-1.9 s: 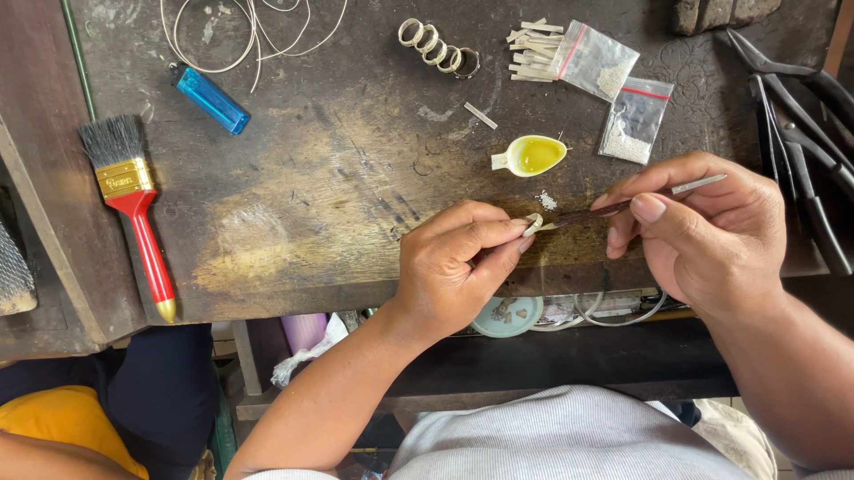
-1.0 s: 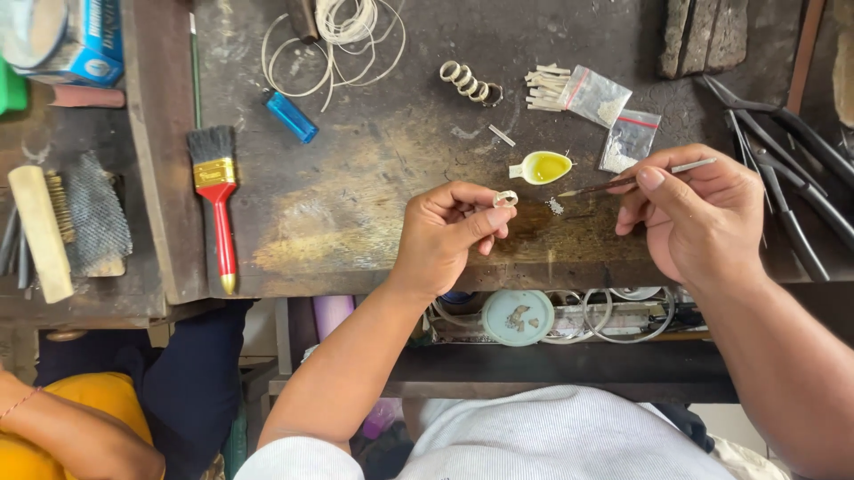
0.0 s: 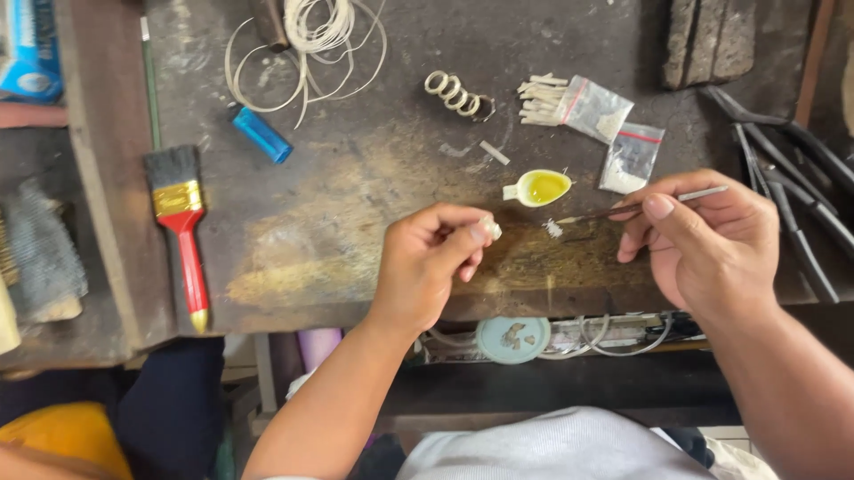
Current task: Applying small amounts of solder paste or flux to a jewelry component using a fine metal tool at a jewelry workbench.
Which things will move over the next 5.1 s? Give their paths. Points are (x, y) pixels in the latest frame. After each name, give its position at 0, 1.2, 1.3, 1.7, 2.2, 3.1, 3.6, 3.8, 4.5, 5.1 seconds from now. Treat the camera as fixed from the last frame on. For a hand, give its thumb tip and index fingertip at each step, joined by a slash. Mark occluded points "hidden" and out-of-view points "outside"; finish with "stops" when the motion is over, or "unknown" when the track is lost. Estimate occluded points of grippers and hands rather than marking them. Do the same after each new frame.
small silver ring: (491, 229) (503, 236) (498, 240) (500, 243) (481, 238) (534, 245) (535, 246) (536, 246) (535, 245) (525, 240)
fine brown brush with silver end: (640, 205) (626, 175) (622, 177) (654, 175) (651, 200) (622, 218) (614, 221) (613, 222) (630, 208) (624, 181)
left hand: (485, 228)/(491, 226) (496, 238)/(497, 231) (493, 241)/(494, 233) (499, 256)/(500, 245) (486, 245)/(490, 242) (521, 251)/(530, 248) (522, 251)/(530, 246) (524, 251)/(530, 247) (524, 250)/(530, 246) (521, 249)/(521, 243)
right hand: (648, 200)/(641, 202) (620, 165)/(609, 169) (619, 171)/(609, 171) (658, 170)/(648, 174) (660, 188)/(642, 194) (626, 212)/(616, 218) (616, 213)/(607, 221) (614, 214)/(604, 222) (631, 202)/(620, 207) (622, 171)/(617, 174)

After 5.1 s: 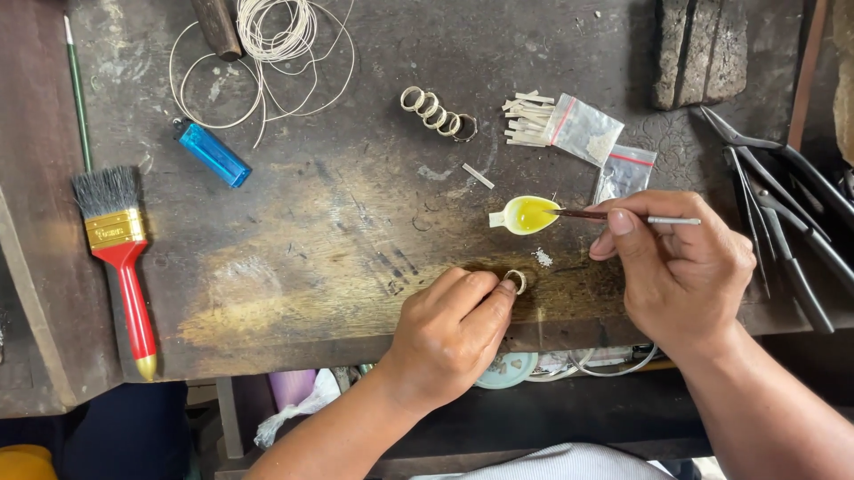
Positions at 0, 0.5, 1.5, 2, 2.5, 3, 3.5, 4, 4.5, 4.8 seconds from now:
fine brown brush with silver end: (622, 217) (643, 249) (601, 287) (602, 297) (628, 237) (615, 242) (615, 243) (633, 244) (611, 258) (610, 259)
right hand: (620, 206)/(614, 208) (628, 248)/(629, 238) (589, 282)/(589, 277) (592, 290)/(593, 286) (625, 234)/(620, 229) (608, 234)/(607, 236) (604, 235)/(604, 237) (623, 238)/(619, 241) (616, 256)/(608, 253) (612, 258)/(605, 252)

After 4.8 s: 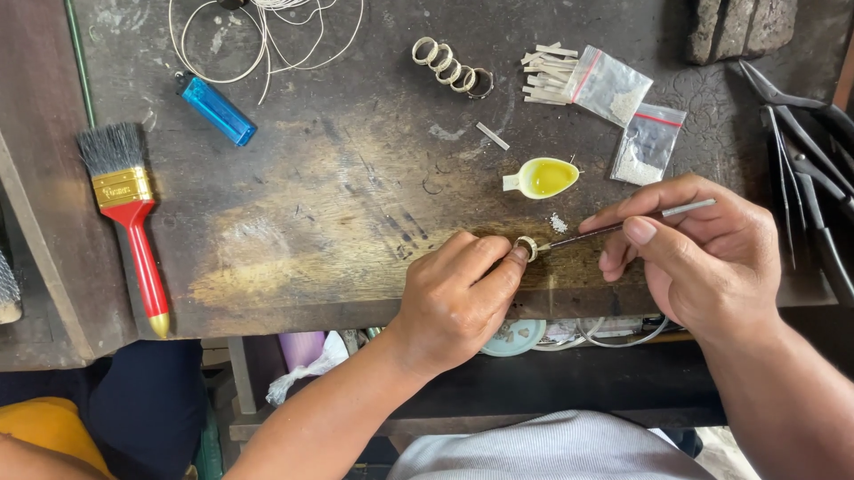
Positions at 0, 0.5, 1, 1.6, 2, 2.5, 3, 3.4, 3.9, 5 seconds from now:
right hand: (628, 225)/(621, 219) (648, 223)/(638, 220) (646, 232)/(636, 231) (641, 233)/(632, 231) (639, 236)/(634, 232) (638, 236)/(632, 230) (640, 236)/(634, 231) (639, 235)/(634, 232) stops

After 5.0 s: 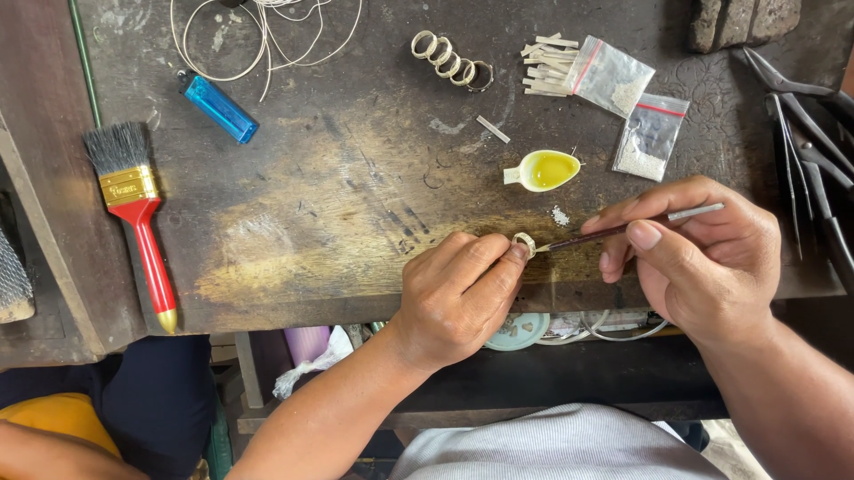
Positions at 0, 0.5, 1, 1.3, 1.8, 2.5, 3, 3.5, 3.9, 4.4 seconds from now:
fine brown brush with silver end: (628, 228) (630, 227) (628, 226) (630, 224) (627, 227) (636, 203) (643, 204) (622, 222) stops
right hand: (633, 230)/(632, 222) (636, 225)/(634, 223) (633, 225)/(631, 221) (636, 226)/(632, 221) (632, 225)/(628, 221) (629, 197)/(630, 197) (633, 199)/(635, 199) (625, 221)/(628, 217) stops

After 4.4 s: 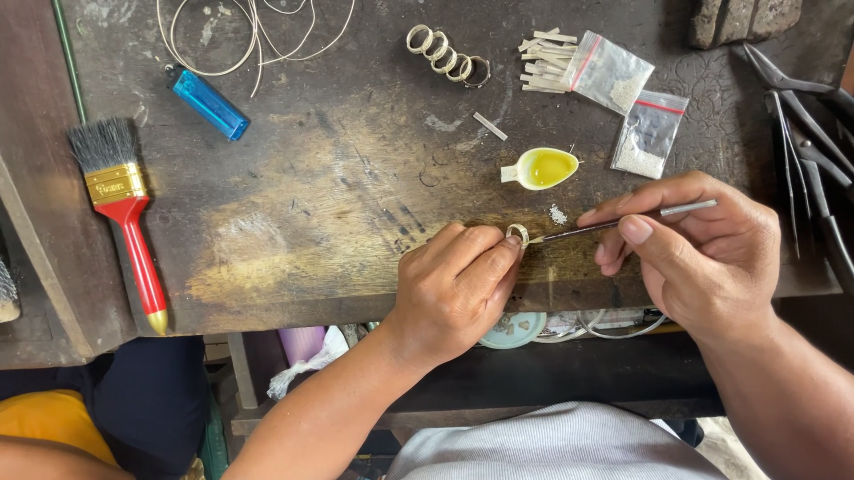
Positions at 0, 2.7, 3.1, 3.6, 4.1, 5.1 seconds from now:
small silver ring: (516, 236) (488, 231) (539, 200) (534, 200) stops
fine brown brush with silver end: (622, 221) outside (715, 169) (663, 157) (661, 158) (643, 190)
left hand: (513, 241)/(516, 245) (481, 250)/(485, 235) (529, 216)/(530, 212) (526, 212)/(524, 213) stops
right hand: (623, 222)/(624, 215) outside (681, 184)/(669, 159) (643, 156)/(649, 152) (641, 154)/(644, 152) (649, 194)/(630, 187)

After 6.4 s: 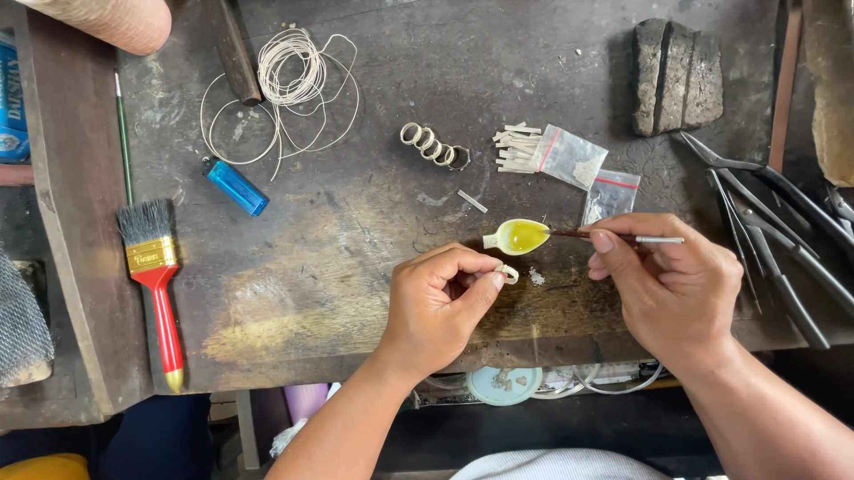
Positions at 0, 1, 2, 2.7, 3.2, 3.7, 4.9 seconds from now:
fine brown brush with silver end: (611, 236) (604, 266) (625, 242) (616, 244) (587, 274) (583, 276) (606, 240)
left hand: (499, 274)/(503, 275) (497, 269)/(496, 279) (490, 275)/(491, 283) stops
right hand: (599, 232)/(601, 226) (600, 271)/(593, 255) (610, 240)/(609, 232) (601, 240)/(605, 234) (578, 276)/(576, 267) (570, 276)/(571, 267) (591, 235)/(596, 228)

